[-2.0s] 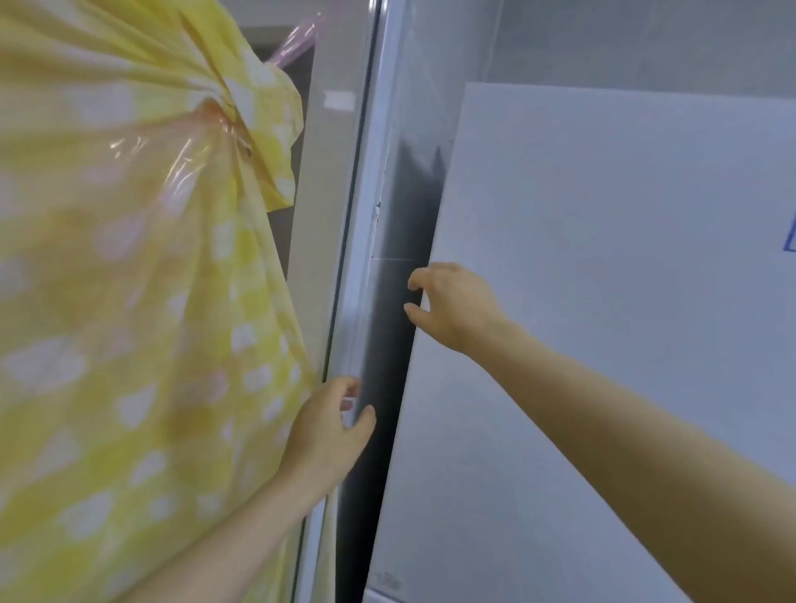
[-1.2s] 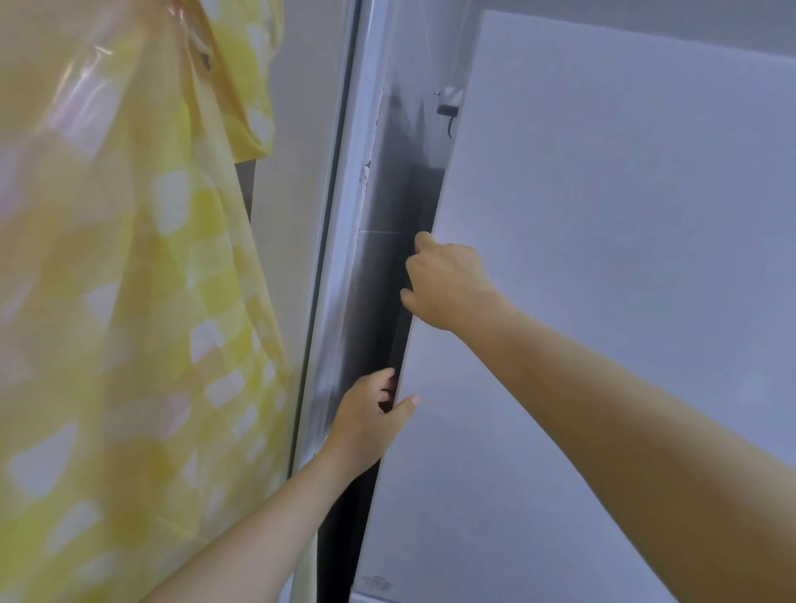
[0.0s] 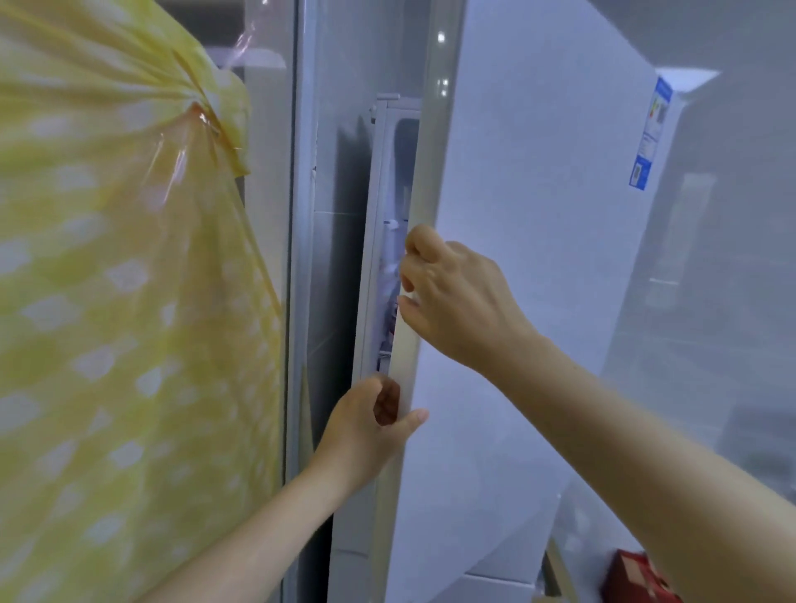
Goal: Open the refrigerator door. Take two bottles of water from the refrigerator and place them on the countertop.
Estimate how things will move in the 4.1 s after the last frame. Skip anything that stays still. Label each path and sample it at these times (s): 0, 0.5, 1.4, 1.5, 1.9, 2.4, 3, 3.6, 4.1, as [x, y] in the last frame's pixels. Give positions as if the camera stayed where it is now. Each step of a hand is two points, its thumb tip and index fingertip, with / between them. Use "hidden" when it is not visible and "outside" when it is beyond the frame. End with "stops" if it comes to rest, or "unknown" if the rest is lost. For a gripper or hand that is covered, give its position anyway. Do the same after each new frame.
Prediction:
white refrigerator door: [529, 298] [561, 353] [770, 375] [780, 376] [778, 359] [759, 342] [773, 345] [561, 359] [561, 359]
left hand: [426, 403]/[400, 408] [508, 458]/[500, 453] outside outside outside outside outside [489, 360]/[489, 333] [447, 351]/[447, 326]
right hand: [418, 287]/[427, 297] [579, 354]/[590, 360] outside outside outside outside outside [543, 372]/[551, 354] [490, 363]/[496, 347]

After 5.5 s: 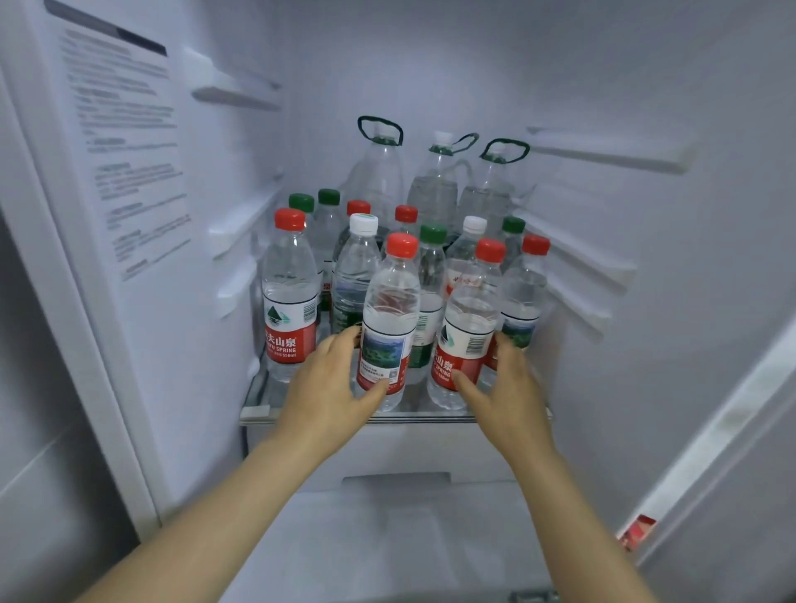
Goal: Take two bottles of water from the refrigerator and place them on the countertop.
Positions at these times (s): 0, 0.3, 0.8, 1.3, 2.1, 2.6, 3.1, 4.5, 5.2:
red-capped water bottle with landscape label: [389, 323] [390, 321] [388, 320] [403, 340] [475, 321] outside hidden hidden hidden
red-capped water bottle with mountain logo: [468, 326] [468, 325] [471, 326] [484, 341] [665, 351] hidden hidden hidden hidden
left hand: [390, 376]/[370, 320] [401, 367]/[375, 324] [405, 360]/[365, 329] [420, 385]/[386, 341] [508, 427]/[467, 339] unknown
right hand: [449, 373]/[479, 330] [438, 366]/[469, 324] [440, 365]/[473, 326] [449, 386]/[482, 346] [583, 447]/[638, 379] unknown

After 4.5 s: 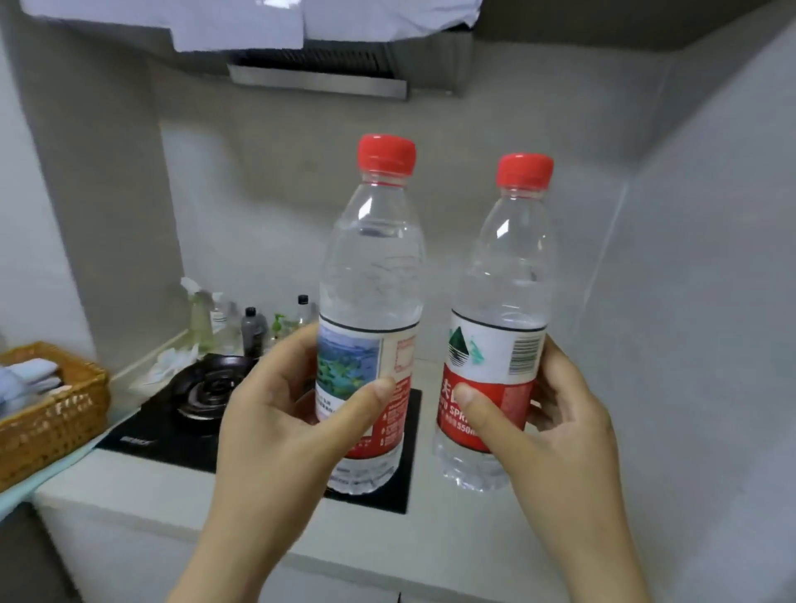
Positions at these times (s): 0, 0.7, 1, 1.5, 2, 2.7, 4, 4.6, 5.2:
red-capped water bottle with landscape label: [371, 317] [582, 253] [557, 229] [536, 237] [536, 254] [516, 309] [515, 350] [523, 358] [525, 360]
red-capped water bottle with mountain logo: [498, 323] [647, 267] [613, 244] [586, 249] [578, 272] [553, 335] [551, 372] stops
left hand: [400, 398]/[374, 333] [586, 309]/[562, 273] [556, 277]/[548, 249] [545, 276]/[530, 253] [538, 287]/[521, 277] [520, 338]/[506, 327] [520, 372]/[509, 359] [529, 379]/[519, 364] [530, 379]/[518, 366]
right hand: [454, 406]/[491, 332] [605, 330]/[635, 282] [583, 297]/[609, 257] [564, 290]/[586, 259] [561, 306]/[580, 282] [539, 355]/[557, 344] [534, 387]/[557, 381] [534, 384]/[558, 378] [539, 389]/[556, 382]

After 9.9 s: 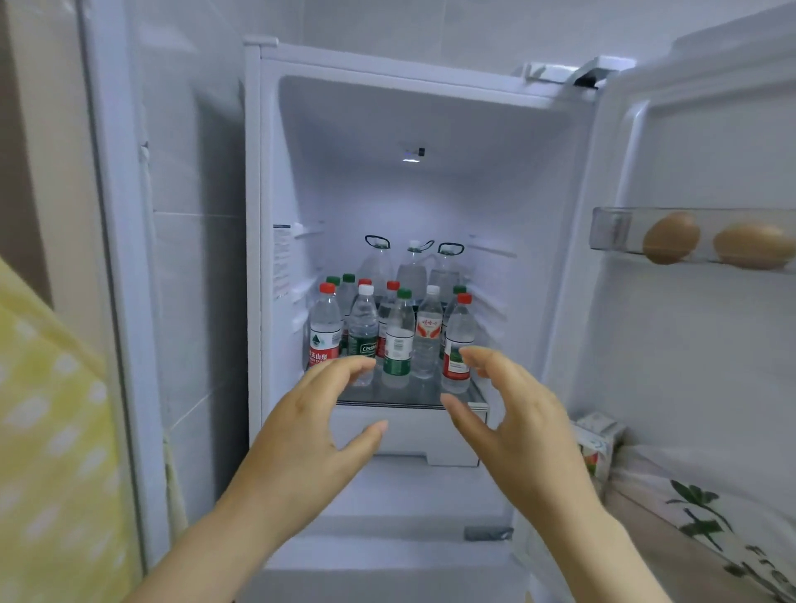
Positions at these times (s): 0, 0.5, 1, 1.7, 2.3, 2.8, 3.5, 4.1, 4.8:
white-capped water bottle with dark green label: [363, 333] [363, 333] [363, 333] [363, 333] [364, 331] [362, 334] [372, 316] [441, 329] outside
green-capped water bottle with white and green label: [399, 338] [399, 338] [399, 338] [399, 338] [398, 335] [403, 328] [421, 317] [507, 340] outside
left hand: [384, 423]/[383, 360] [365, 372]/[363, 332] [356, 343]/[352, 313] [369, 341]/[349, 311] [373, 349]/[357, 324] [372, 356]/[356, 329] [380, 333]/[365, 306] [441, 352]/[436, 322] outside/[794, 418]
right hand: [445, 403]/[460, 355] [411, 361]/[423, 330] [392, 336]/[404, 313] [395, 339]/[414, 316] [388, 345]/[407, 324] [393, 338]/[412, 316] [406, 331]/[427, 309] [486, 356]/[522, 329] outside

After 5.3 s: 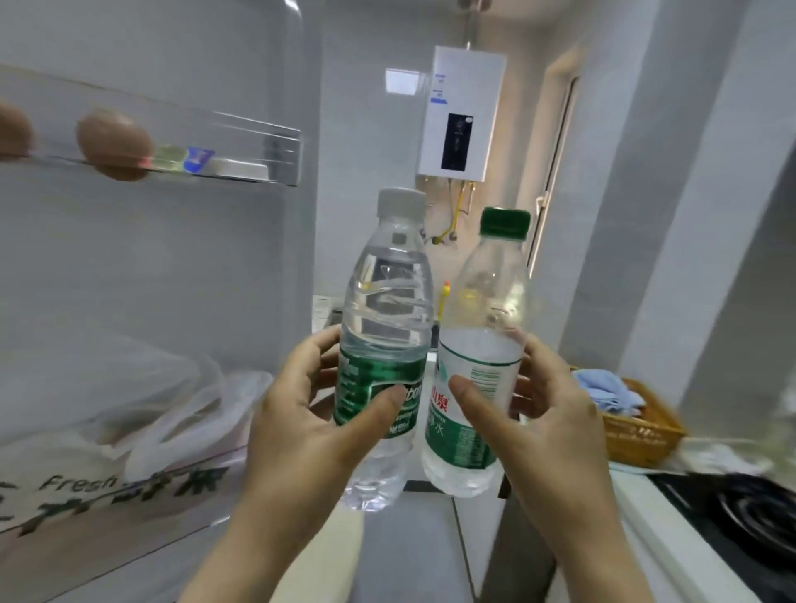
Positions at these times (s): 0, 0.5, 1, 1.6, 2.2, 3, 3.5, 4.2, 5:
white-capped water bottle with dark green label: [383, 351] [590, 376] outside hidden hidden hidden hidden outside outside
green-capped water bottle with white and green label: [475, 354] [714, 416] outside hidden hidden hidden hidden hidden hidden
left hand: [405, 408]/[372, 332] [625, 444]/[587, 362] outside unknown
right hand: [452, 389]/[494, 320] [673, 442]/[751, 388] unknown

